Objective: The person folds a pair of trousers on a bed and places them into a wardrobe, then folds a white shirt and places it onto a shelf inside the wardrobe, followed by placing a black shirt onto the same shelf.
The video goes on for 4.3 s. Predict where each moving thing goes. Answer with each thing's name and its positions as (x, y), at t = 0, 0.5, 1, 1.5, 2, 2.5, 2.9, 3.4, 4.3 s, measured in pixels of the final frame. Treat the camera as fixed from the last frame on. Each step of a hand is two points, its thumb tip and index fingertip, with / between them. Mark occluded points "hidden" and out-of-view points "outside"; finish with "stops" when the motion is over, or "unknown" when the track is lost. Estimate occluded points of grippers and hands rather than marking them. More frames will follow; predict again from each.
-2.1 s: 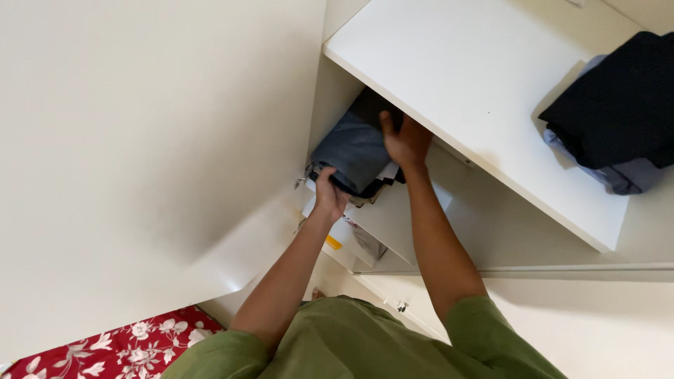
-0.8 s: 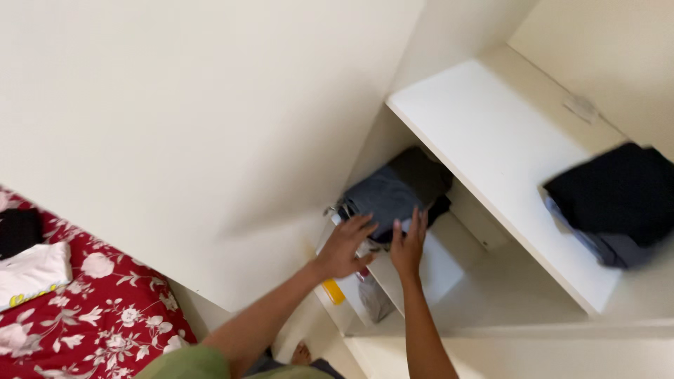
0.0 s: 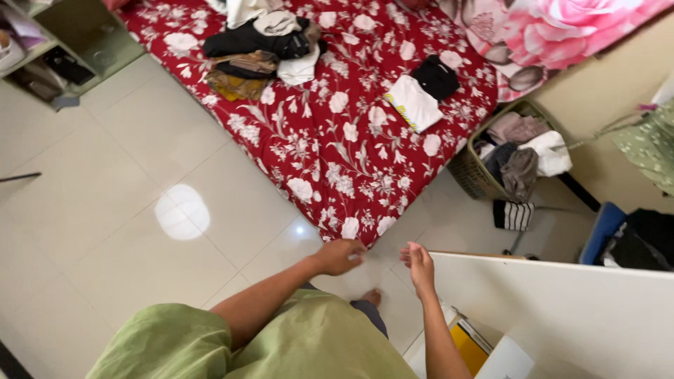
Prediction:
white long-sleeved shirt: (246, 9) (246, 9) (246, 9) (246, 9) outside outside outside outside outside
left hand: (362, 261)/(364, 252) (219, 155)/(220, 155) (213, 72)/(212, 72) (237, 36)/(236, 35) (220, 49)/(222, 50) outside outside outside outside
right hand: (414, 247)/(407, 245) (291, 162)/(286, 168) (291, 92)/(290, 95) (282, 68)/(282, 76) outside outside outside (261, 7)/(265, 13) outside

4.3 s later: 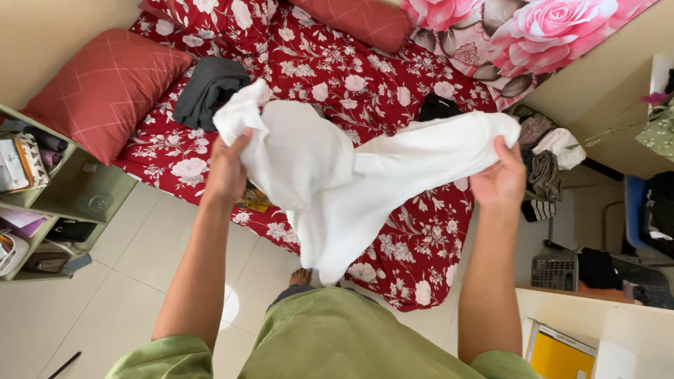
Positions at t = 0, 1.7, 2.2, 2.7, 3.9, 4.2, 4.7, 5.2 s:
white long-sleeved shirt: (337, 184) (373, 135) (352, 154) (361, 166) (351, 214) (348, 219) (345, 222) (356, 207)
left hand: (249, 131)/(251, 121) (242, 248)/(246, 242) (271, 244)/(266, 238) (289, 227)/(286, 221) (295, 232)/(293, 224) (290, 240)/(289, 231) (282, 245)/(283, 239) (308, 172)/(312, 168)

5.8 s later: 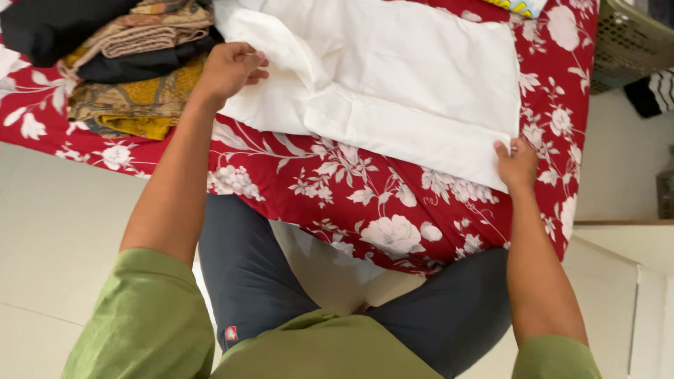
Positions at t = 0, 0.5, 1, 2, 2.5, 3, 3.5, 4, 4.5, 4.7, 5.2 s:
white long-sleeved shirt: (379, 89) (375, 86) (375, 77) (369, 84) (367, 88) (371, 94) (373, 103) (363, 89) (369, 86) (366, 88) (355, 91)
left hand: (263, 55)/(264, 60) (237, 91)/(228, 79) (234, 81)/(223, 80) (231, 131)/(223, 116) (232, 115)/(222, 111) (219, 110)/(225, 121) (233, 113)/(226, 113) (326, 149)/(326, 113) (296, 149)/(296, 114) stops
right hand: (496, 143)/(505, 149) (494, 157)/(508, 159) (495, 173)/(513, 178) (466, 143)/(490, 123) (339, 13)/(341, 15) (355, 49)/(356, 26) (430, 184)/(435, 160) (477, 168)/(495, 146) (333, 50)/(315, 33) (310, 29)/(309, 26) unknown

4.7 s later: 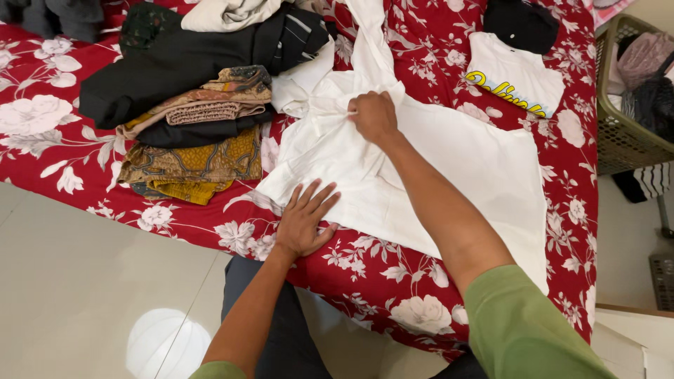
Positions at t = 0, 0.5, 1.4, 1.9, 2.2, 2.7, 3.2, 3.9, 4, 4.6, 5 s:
white long-sleeved shirt: (405, 174) (397, 177) (407, 179) (412, 180) (412, 176) (422, 183) (417, 173) (412, 191) (413, 187) (396, 182) (405, 188)
left hand: (335, 223)/(338, 192) (336, 224)/(339, 193) (319, 173)/(322, 184) (304, 169)/(314, 175) (291, 169)/(306, 166) (335, 219)/(330, 191) (334, 196)/(359, 182) (307, 237)/(344, 199) (308, 243)/(342, 197) (503, 152)/(503, 140) (519, 156)/(519, 147)

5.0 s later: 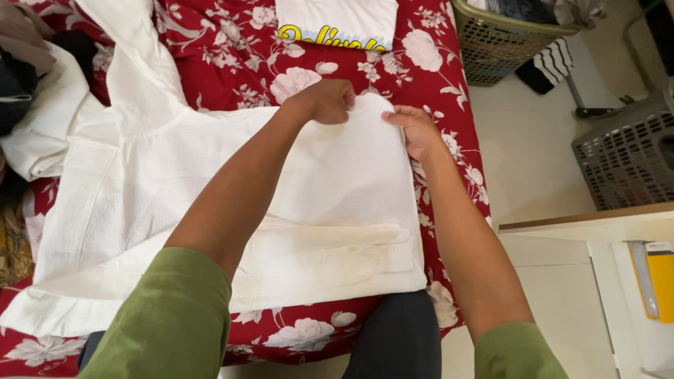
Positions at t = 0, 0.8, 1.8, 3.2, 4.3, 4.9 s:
white long-sleeved shirt: (232, 205) (244, 210) (215, 216) (180, 252) (196, 250) (174, 264)
left hand: (347, 119)/(348, 106) (372, 101)/(369, 92) (363, 113)/(361, 102) (44, 204)/(22, 188) (68, 266)/(47, 244) (32, 260)/(55, 247)
right hand: (382, 116)/(380, 113) (386, 153)/(386, 136) (379, 167)/(380, 153) (356, 205)/(347, 194) (77, 185)/(94, 154) (128, 356)/(113, 344)

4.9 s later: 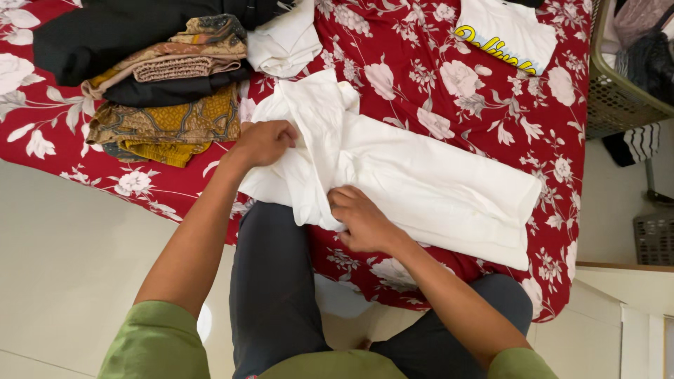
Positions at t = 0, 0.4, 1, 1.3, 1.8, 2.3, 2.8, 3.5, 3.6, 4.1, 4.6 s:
white long-sleeved shirt: (390, 179) (393, 176) (389, 180) (389, 174) (391, 180) (380, 178) (386, 180) (381, 180) (379, 180) (371, 173) (376, 172)
left hand: (282, 141)/(292, 139) (290, 115)/(291, 101) (313, 109)/(327, 103) (329, 95)/(338, 95) (329, 100)/(318, 85) (298, 116)/(314, 93) (326, 90)/(317, 96) (303, 61)/(285, 72) (293, 84)/(280, 70) (296, 93)/(288, 71) (308, 157)/(306, 152)
right hand: (339, 232)/(337, 218) (300, 183)/(300, 169) (307, 284)/(298, 234) (298, 270)/(287, 254) (344, 180)/(348, 166) (351, 133)/(358, 128) (355, 125)/(349, 122) (354, 110)/(360, 110) (359, 108)/(363, 100) (363, 159)/(374, 132) (263, 275)/(276, 219)

